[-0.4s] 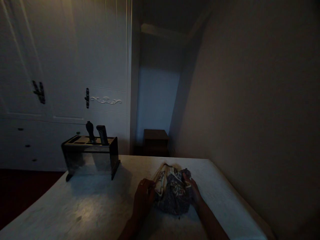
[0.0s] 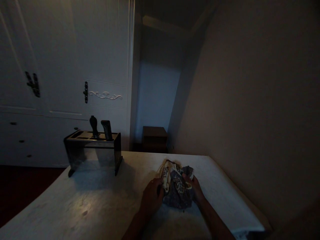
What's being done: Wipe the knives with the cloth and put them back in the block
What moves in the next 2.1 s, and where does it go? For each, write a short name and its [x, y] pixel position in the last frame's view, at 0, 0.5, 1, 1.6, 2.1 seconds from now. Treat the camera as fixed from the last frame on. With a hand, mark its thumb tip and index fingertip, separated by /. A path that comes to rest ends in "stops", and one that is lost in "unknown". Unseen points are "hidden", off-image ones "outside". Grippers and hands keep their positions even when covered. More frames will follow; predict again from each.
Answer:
patterned grey and beige cloth: [175, 185] [174, 185] [209, 180] [230, 181] [234, 180]
right hand: [183, 174]/[182, 173] [178, 184]/[178, 179] [224, 173]/[223, 165] [223, 188]/[222, 180] [212, 185]/[208, 173]

